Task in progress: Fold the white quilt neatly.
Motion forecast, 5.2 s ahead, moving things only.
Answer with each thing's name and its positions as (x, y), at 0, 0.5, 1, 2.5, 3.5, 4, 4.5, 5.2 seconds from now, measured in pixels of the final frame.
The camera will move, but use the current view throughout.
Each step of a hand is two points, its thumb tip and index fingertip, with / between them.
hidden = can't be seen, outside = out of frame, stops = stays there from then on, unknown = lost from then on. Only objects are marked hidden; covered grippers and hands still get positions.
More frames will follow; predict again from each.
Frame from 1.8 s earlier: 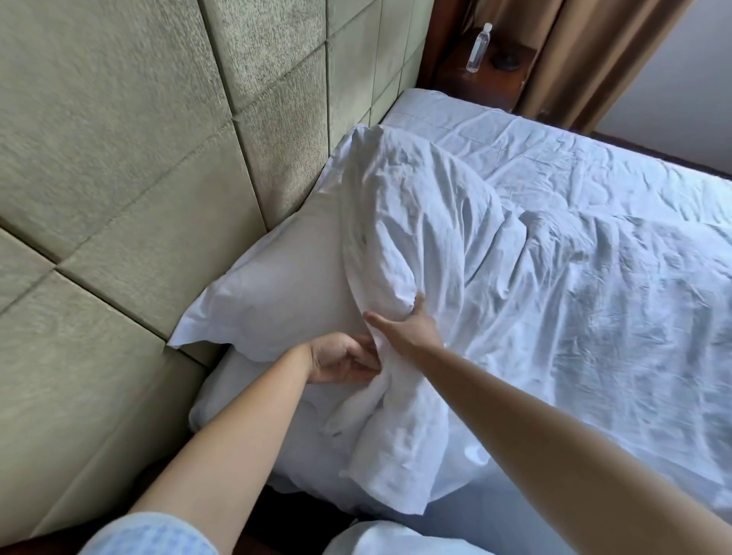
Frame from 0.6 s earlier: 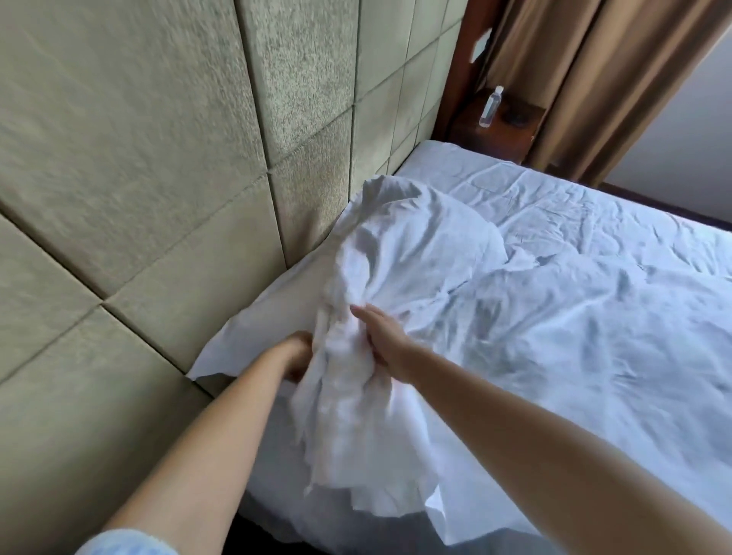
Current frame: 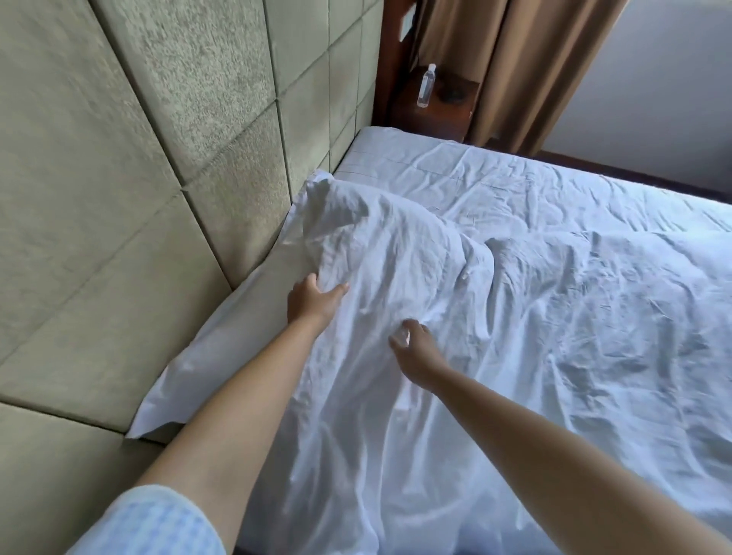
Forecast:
white quilt: (549, 349) (519, 295) (488, 270) (613, 344) outside outside outside outside
left hand: (351, 280)/(318, 277) (365, 226)/(352, 228) (346, 211)/(301, 200) (478, 396)/(464, 355) (722, 435)/(690, 393) (718, 476)/(685, 415) outside outside/(730, 451)
right hand: (390, 336)/(401, 325) (401, 257)/(414, 278) (355, 246)/(362, 236) (423, 323)/(446, 302) (728, 360)/outside (722, 414)/outside outside outside

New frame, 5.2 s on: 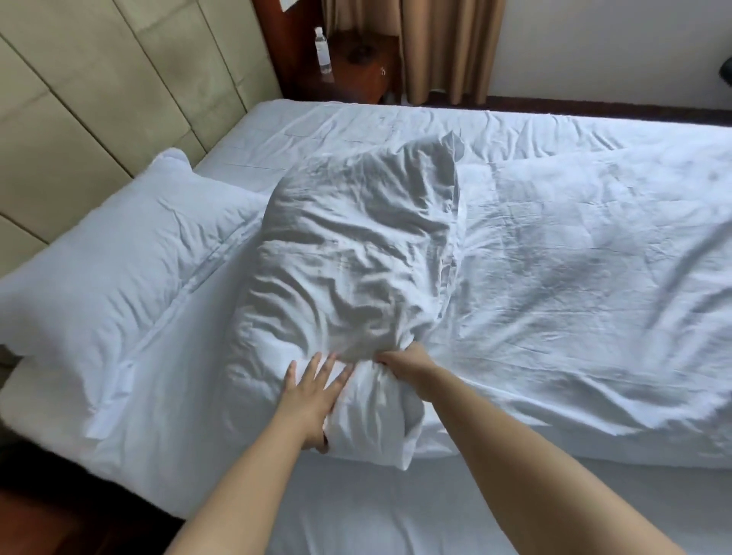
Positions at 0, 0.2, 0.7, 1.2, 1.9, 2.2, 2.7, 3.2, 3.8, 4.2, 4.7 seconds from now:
white quilt: (492, 280) (493, 271) (528, 275) (517, 266) (538, 273) (540, 273) (543, 270) (547, 271) (542, 268) (548, 268) (562, 271)
left hand: (331, 441)/(347, 356) (348, 390)/(319, 316) (439, 463)/(442, 402) (371, 411)/(394, 344) (384, 405)/(402, 380) (394, 379)/(414, 360) (429, 398)/(429, 378) (439, 415)/(435, 392) (436, 434)/(458, 392) (458, 445)/(472, 401) outside/(553, 497)
right hand: (374, 360)/(386, 347) (358, 292)/(360, 286) (491, 383)/(521, 366) (492, 311)/(486, 308) (540, 422)/(540, 398) (476, 384)/(500, 368) (519, 426)/(516, 417) (535, 417)/(515, 395) (577, 447)/(558, 418) (550, 441)/(563, 395) outside/(696, 518)

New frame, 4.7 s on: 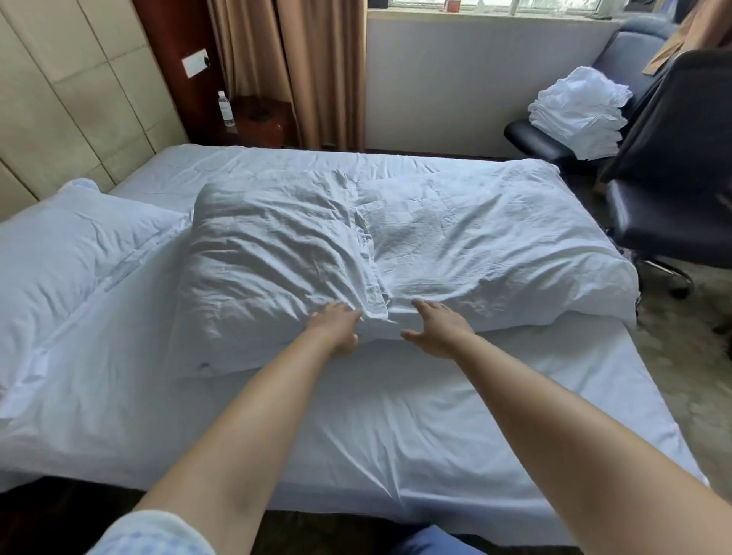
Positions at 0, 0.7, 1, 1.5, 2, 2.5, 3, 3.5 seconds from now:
white quilt: (406, 240) (406, 240) (406, 240) (406, 240) (406, 240) (406, 240) (435, 267) (456, 265)
left hand: (353, 332)/(359, 307) (507, 337)/(497, 308) (521, 326)/(511, 298) (599, 320)/(585, 292) (722, 339)/(700, 310) (661, 295)/(628, 288) (615, 280)/(592, 309) (620, 262)/(602, 291)
right hand: (401, 327)/(414, 292) (539, 323)/(535, 290) (564, 322)/(560, 288) (655, 317)/(645, 283) outside (694, 292)/(669, 268) (638, 277)/(610, 268) (622, 279)/(597, 270)

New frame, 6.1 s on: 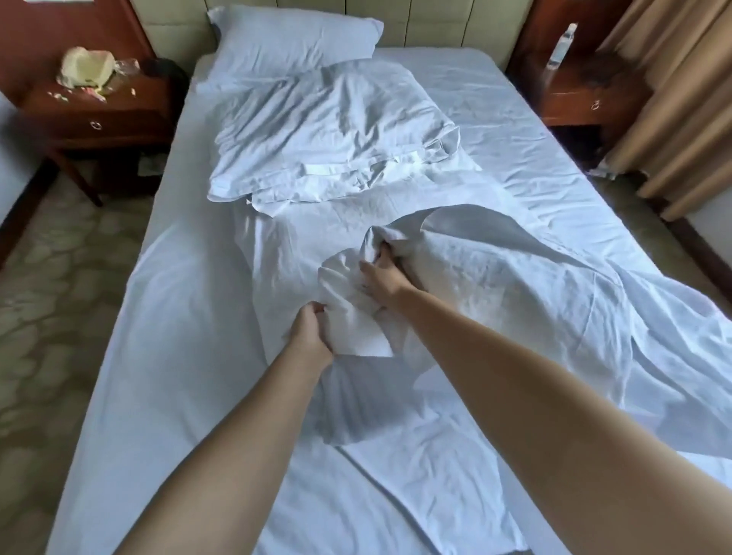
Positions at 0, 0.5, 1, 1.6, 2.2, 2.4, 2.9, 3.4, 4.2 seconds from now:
white quilt: (372, 223) (388, 217) (411, 205) (445, 210) (416, 192) (419, 194) (408, 200) (411, 218) (406, 213)
left hand: (325, 304)/(344, 301) (334, 254)/(351, 281) (424, 250)/(380, 258) (505, 301)/(457, 238) (435, 154)/(399, 115) (440, 236)/(430, 192) (437, 204)/(432, 198) (385, 254)/(356, 254) (394, 283)/(403, 273)
right hand: (350, 263)/(372, 248) (438, 373)/(407, 306) (569, 227)/(551, 203) (528, 284)/(517, 270) (534, 149)/(551, 105) (492, 220)/(497, 197) (513, 203)/(499, 202) (510, 278)/(488, 248) (529, 225)/(520, 229)

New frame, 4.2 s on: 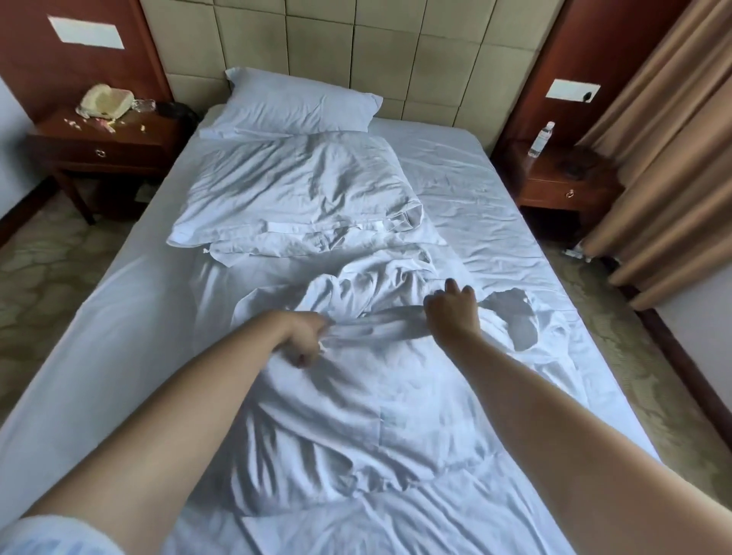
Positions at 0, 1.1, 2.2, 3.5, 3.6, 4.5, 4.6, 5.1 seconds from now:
white quilt: (343, 286) (343, 262) (371, 261) (368, 265) (372, 265) (371, 255) (372, 255) (389, 249)
left hand: (304, 360)/(316, 351) (300, 244)/(280, 220) (364, 373)/(362, 368) (343, 348)/(352, 316) (406, 362)/(401, 314) (360, 304)/(354, 307) (367, 313)/(362, 312) (375, 316)/(384, 312)
right hand: (447, 317)/(440, 319) (413, 246)/(403, 241) (406, 297)/(411, 298) (443, 318)/(437, 292) (436, 318)/(444, 281) (428, 326)/(424, 325) (447, 336)/(450, 341) (468, 329)/(478, 323)

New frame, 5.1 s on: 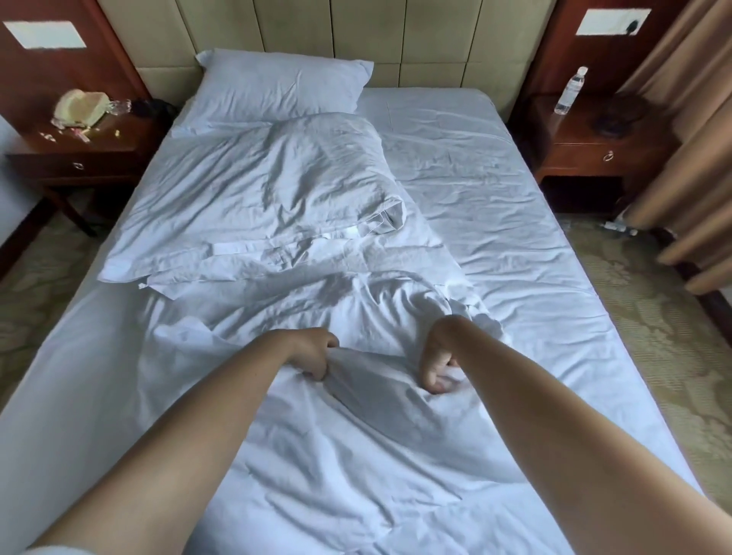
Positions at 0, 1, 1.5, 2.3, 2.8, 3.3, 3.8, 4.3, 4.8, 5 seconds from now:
white quilt: (320, 292) (315, 278) (306, 292) (315, 361) (206, 402) (170, 383) (203, 335) (125, 346) (196, 314) (211, 302)
left hand: (314, 374)/(327, 367) (265, 286)/(279, 265) (287, 344)/(284, 323) (187, 540)/(202, 478) outside/(99, 530) (89, 537)/(127, 495) (158, 502)/(166, 412) outside (118, 378)/(96, 362) (146, 358)/(115, 333)
right hand: (437, 385)/(445, 385) (357, 316)/(363, 282) (358, 326)/(362, 308) (317, 480)/(325, 424) outside/(206, 499) (150, 490)/(153, 419) (167, 379)/(141, 381) (53, 234)/(45, 204) (156, 379)/(170, 377) (198, 348)/(194, 312)

